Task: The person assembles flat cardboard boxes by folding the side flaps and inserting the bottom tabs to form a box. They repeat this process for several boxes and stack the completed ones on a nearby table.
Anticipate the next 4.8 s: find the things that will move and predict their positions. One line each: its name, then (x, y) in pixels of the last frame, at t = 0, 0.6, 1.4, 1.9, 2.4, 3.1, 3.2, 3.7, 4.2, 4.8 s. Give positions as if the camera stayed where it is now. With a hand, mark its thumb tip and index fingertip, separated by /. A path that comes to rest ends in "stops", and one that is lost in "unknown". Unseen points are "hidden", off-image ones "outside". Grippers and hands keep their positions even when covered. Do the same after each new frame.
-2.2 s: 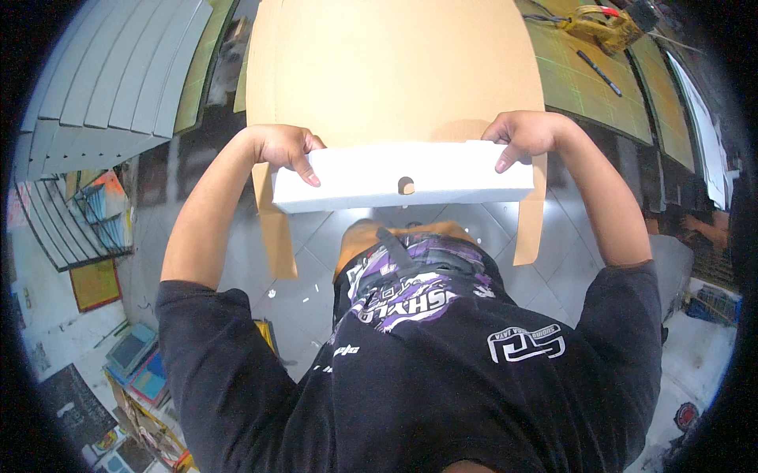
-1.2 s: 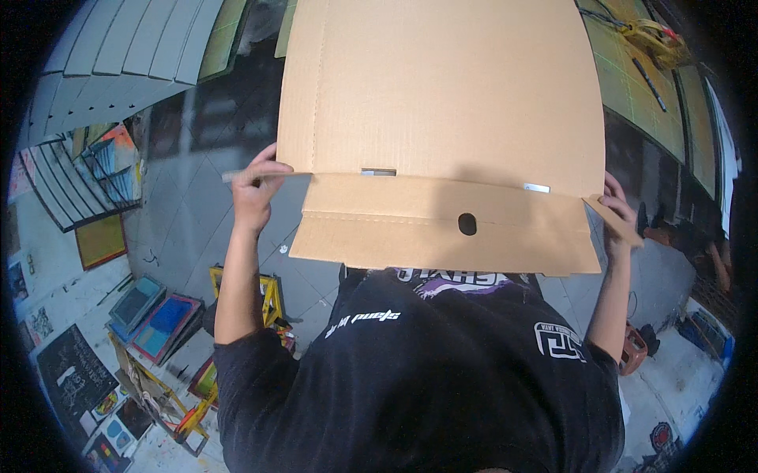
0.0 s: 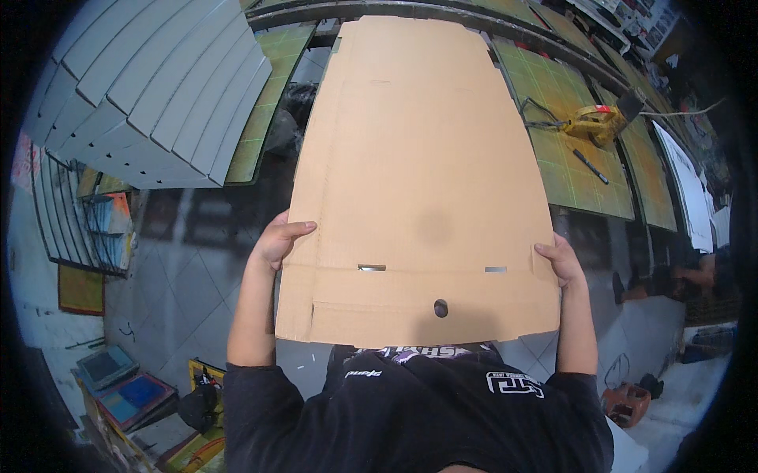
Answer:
white and brown cardboard pizza box: (417, 177) (432, 181) (434, 213) (424, 223) (423, 226) (421, 213) (423, 203) (412, 210) (414, 214) (413, 218)
left hand: (315, 225)/(321, 209) (336, 223)/(326, 192) (289, 282)/(292, 266) (298, 251)/(304, 250) (344, 269)/(345, 262) (326, 256)/(324, 269) (303, 243)/(329, 261) (310, 250)/(310, 246) (311, 247)/(286, 229) (341, 270)/(325, 225)
right hand: (536, 247)/(530, 232) (525, 247)/(526, 232) (546, 288)/(545, 273) (547, 262)/(535, 262) (513, 273)/(523, 266) (541, 264)/(538, 273) (564, 253)/(543, 274) (561, 265)/(562, 244) (530, 255)/(556, 237) (500, 274)/(518, 238)

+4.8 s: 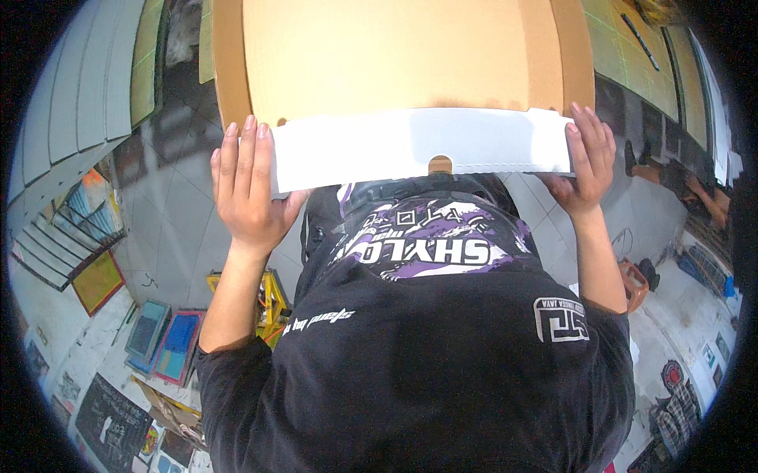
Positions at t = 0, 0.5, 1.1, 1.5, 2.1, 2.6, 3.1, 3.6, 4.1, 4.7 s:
white and brown cardboard pizza box: (403, 83) (400, 83) (423, 77) (426, 83) (360, 67) (368, 86) (377, 79) (387, 83) (382, 88) (358, 95)
left hand: (310, 174)/(264, 126) (245, 215)/(143, 169) (327, 152)/(310, 159) (339, 155)/(344, 131) (248, 192)/(189, 140) (298, 179)/(262, 134) (286, 173)/(270, 125) (296, 179)/(284, 129) (282, 183)/(284, 137) (301, 193)/(311, 156)
right hand: (534, 161)/(566, 121) (535, 160)/(570, 121) (536, 165)/(572, 123) (547, 176)/(577, 128) (513, 161)/(557, 124) (511, 153)/(525, 108) (537, 172)/(497, 124) (539, 164)/(534, 99) (532, 161)/(520, 132) (513, 168)/(493, 147)

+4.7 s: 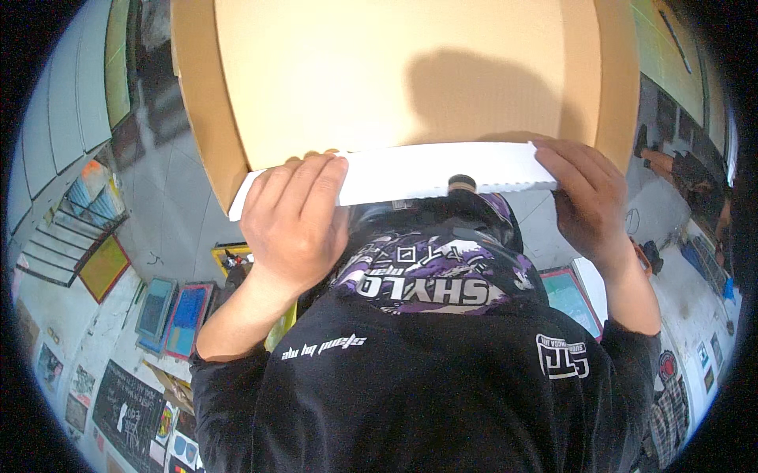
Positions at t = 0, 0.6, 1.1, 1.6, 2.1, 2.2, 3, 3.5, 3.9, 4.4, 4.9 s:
white and brown cardboard pizza box: (409, 95) (390, 80) (404, 57) (398, 48) outside outside outside outside outside outside outside
left hand: (325, 197)/(338, 158) (323, 203)/(337, 167) (249, 187)/(227, 162) (366, 162)/(381, 136) (314, 107)/(293, 49) outside outside outside unknown
right hand: (558, 176)/(544, 155) (558, 182)/(538, 155) (565, 172)/(587, 120) (460, 170)/(445, 142) (560, 63)/outside outside unknown

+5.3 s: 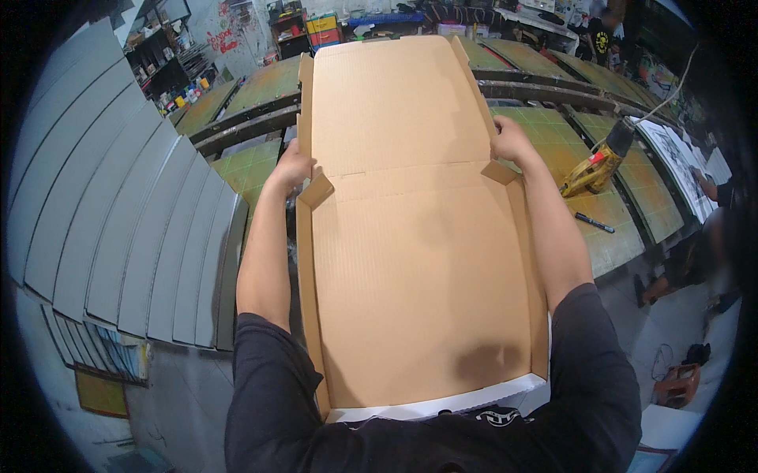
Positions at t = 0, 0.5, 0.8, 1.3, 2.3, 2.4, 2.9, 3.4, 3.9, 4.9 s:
white and brown cardboard pizza box: (415, 236) (415, 225) (413, 222) (416, 229) (419, 235) (418, 237) (409, 233) (417, 271) (423, 308) (445, 334)
left hand: (319, 159)/(312, 141) (308, 135)/(293, 114) (290, 145)/(283, 132) (314, 164)/(321, 158) (312, 166)/(332, 159) (311, 166)/(330, 159) (297, 162)/(315, 161) (317, 213)/(308, 212) (295, 329)/(299, 312) (344, 381)/(318, 341)
right hand: (492, 142)/(489, 123) (513, 125)/(516, 116) (523, 127)/(524, 112) (493, 165)/(494, 160) (520, 145)/(492, 145) (519, 146)/(491, 145) (509, 135)/(487, 139) (493, 188)/(495, 174) (540, 286)/(534, 258) (526, 338)/(532, 287)

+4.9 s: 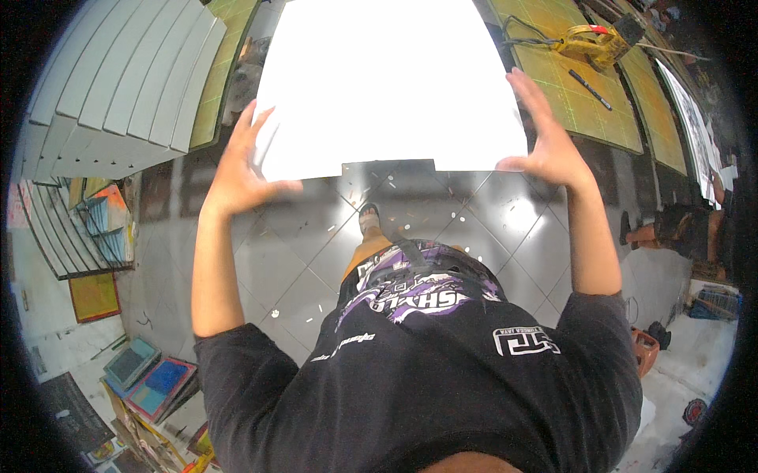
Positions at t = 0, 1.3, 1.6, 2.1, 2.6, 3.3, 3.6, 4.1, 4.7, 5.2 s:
white and brown cardboard pizza box: (391, 83) (391, 61) (383, 57) (384, 63) (386, 65) (388, 57) (372, 35) hidden hidden hidden
left hand: (285, 161)/(262, 110) (287, 148)/(253, 74) (292, 120)/(250, 71) (299, 127)/(267, 86) (287, 128)/(274, 96) (269, 121)/(267, 110) (257, 98)/(254, 85) (82, 133)/(77, 109) (114, 201)/(111, 188) (120, 203)/(121, 193)
right hand: (497, 142)/(507, 83) (498, 146)/(504, 70) (490, 116)/(509, 66) (482, 122)/(495, 85) (481, 129)/(490, 95) (512, 114)/(504, 113) (516, 89)/(499, 89) unknown

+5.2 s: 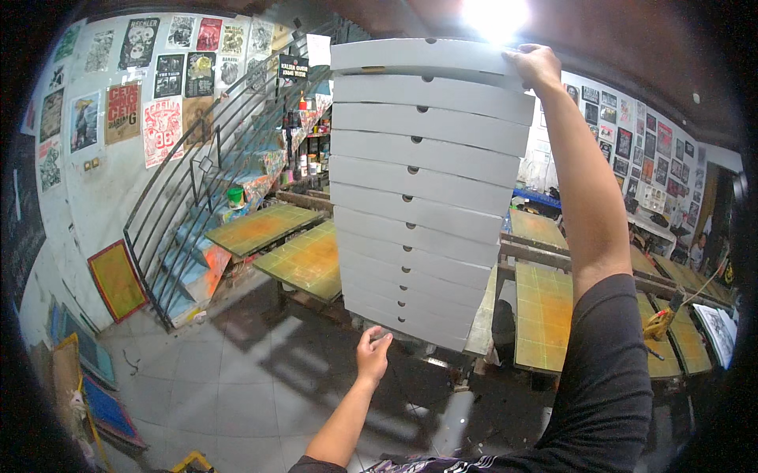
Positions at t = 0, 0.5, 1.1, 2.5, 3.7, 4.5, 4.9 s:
left hand: (389, 334)/(380, 326) (405, 344)/(394, 338) (423, 397)/(420, 401) unknown
right hand: (499, 47)/(517, 45) (485, 61)/(500, 56) unknown

